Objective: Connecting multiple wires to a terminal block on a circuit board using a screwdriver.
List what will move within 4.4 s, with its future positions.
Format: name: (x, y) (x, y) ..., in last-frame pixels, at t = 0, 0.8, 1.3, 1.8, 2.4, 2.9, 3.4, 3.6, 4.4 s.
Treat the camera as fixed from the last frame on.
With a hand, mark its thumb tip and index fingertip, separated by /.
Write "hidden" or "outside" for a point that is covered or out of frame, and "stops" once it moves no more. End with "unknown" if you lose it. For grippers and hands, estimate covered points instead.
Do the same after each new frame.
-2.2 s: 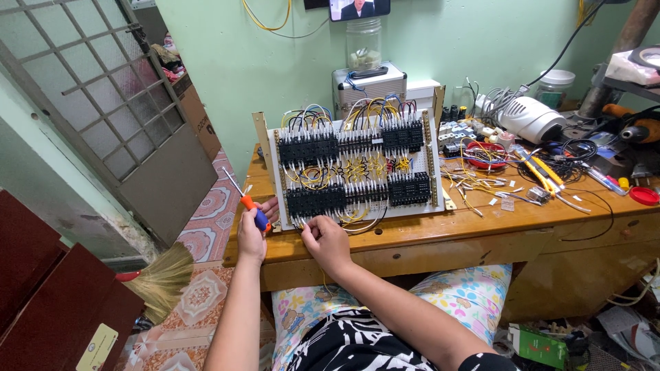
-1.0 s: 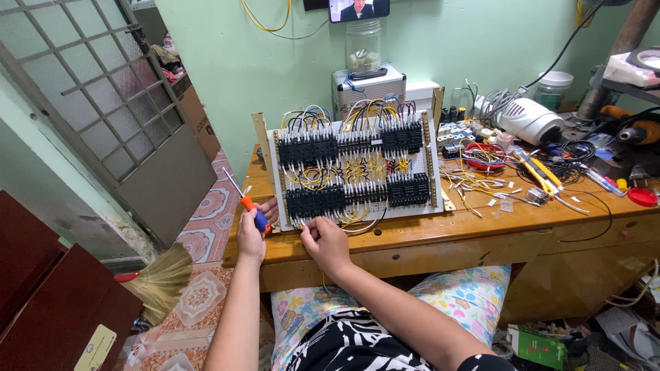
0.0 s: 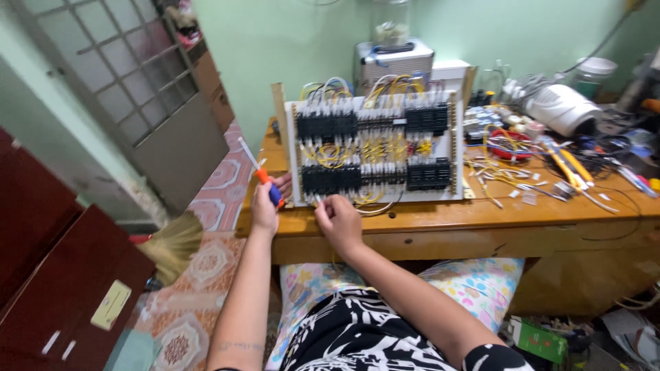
orange and blue screwdriver: (262, 175) (265, 175) (266, 176) (265, 175) (285, 206) (300, 203) (315, 208) (315, 205) (311, 203)
yellow wire with white ends: (333, 258) (346, 264) (336, 261) stops
left hand: (271, 180)/(278, 180) (273, 181)/(279, 182) (275, 182)/(281, 182) (270, 186)/(266, 174) (271, 209)/(261, 206) (299, 209)/(290, 202) (322, 212)/(323, 187) (318, 212)/(317, 192) (314, 219)/(303, 199)

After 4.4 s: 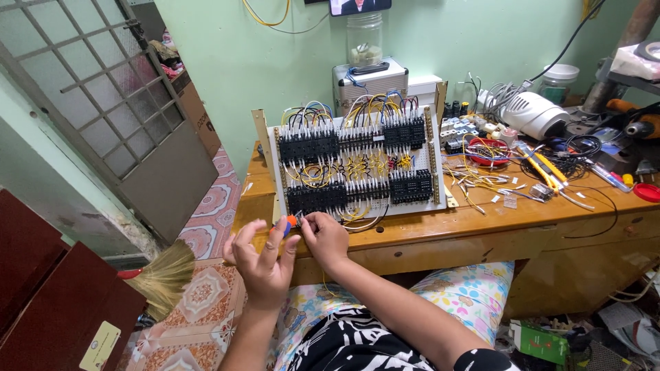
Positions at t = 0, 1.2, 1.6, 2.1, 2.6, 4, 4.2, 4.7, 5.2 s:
orange and blue screwdriver: (291, 222) (290, 220) (291, 220) (290, 221) (290, 220) (295, 227) (294, 228) (302, 231) (324, 245)
yellow wire with white ends: (325, 280) (325, 277) (324, 278) (326, 276) (308, 233) (347, 246) (351, 246) (364, 236) (364, 234)
left hand: (294, 237)/(283, 218) (286, 236)/(278, 222) (290, 232)/(281, 218) (290, 233)/(279, 216) (290, 233)/(279, 217) (303, 242)/(296, 231) (304, 242)/(286, 227) (312, 240)/(300, 223) (329, 267)/(315, 253)
right hand: (303, 220)/(305, 224) (303, 219)/(305, 223) (303, 219)/(306, 222) (303, 223)/(308, 227) (310, 238)/(317, 237) (396, 274)/(393, 277) (404, 273)/(398, 271) (413, 245)/(414, 240) (416, 237)/(415, 230)

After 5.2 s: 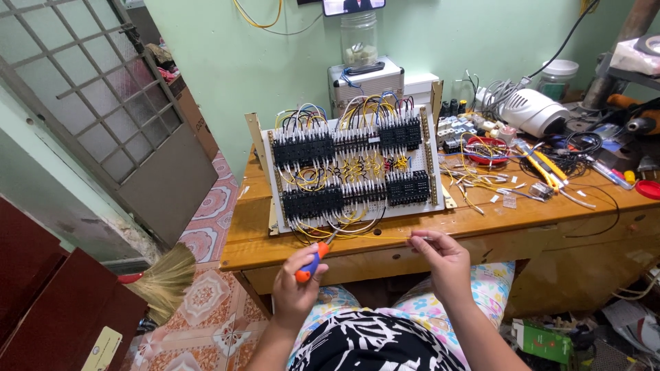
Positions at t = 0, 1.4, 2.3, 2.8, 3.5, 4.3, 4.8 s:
orange and blue screwdriver: (321, 249) (373, 216) (387, 214) (387, 216) (389, 210) (382, 215) (387, 212)
yellow wire with white ends: (361, 237) (311, 238) (312, 236) (313, 235) (316, 235) stops
left hand: (326, 272)/(312, 258) (380, 232)/(372, 220) (391, 216)/(396, 199) (393, 216)/(401, 197) (393, 224)/(402, 218) (385, 237)/(390, 231) (389, 232)/(393, 224)
right hand: (414, 240)/(413, 232) (384, 210)/(383, 209) (384, 210)/(382, 209) (383, 210)/(380, 209) (379, 215)/(380, 209) (383, 210)/(380, 209) (384, 211)/(381, 209)

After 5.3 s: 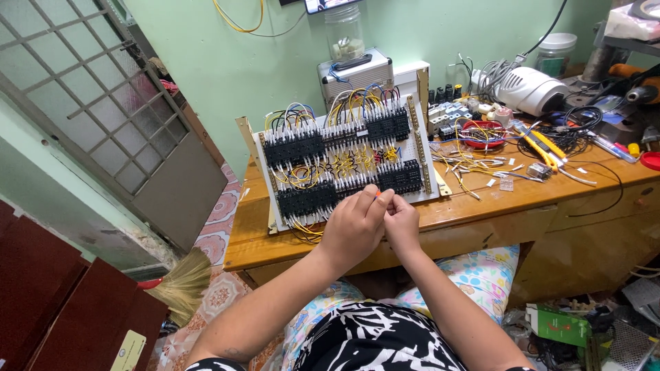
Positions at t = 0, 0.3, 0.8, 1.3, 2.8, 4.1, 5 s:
orange and blue screwdriver: (378, 196) (379, 194) (380, 190) (373, 196) (353, 224) (341, 247) (346, 255)
yellow wire with white ends: (315, 233) (318, 233) (317, 233) (317, 231) (354, 234) (342, 226) (344, 224)
left hand: (384, 211)/(390, 195) (388, 210)/(392, 204) (382, 202)/(384, 200) (381, 213)/(380, 194) (347, 233)/(332, 218) (334, 275)/(326, 267) (323, 267)/(323, 261)
right hand: (382, 202)/(380, 208) (380, 204)/(380, 209) (378, 206)/(378, 209) (379, 206)/(375, 204) (381, 202)/(383, 201) (386, 201)/(387, 199) (400, 194)/(403, 195)

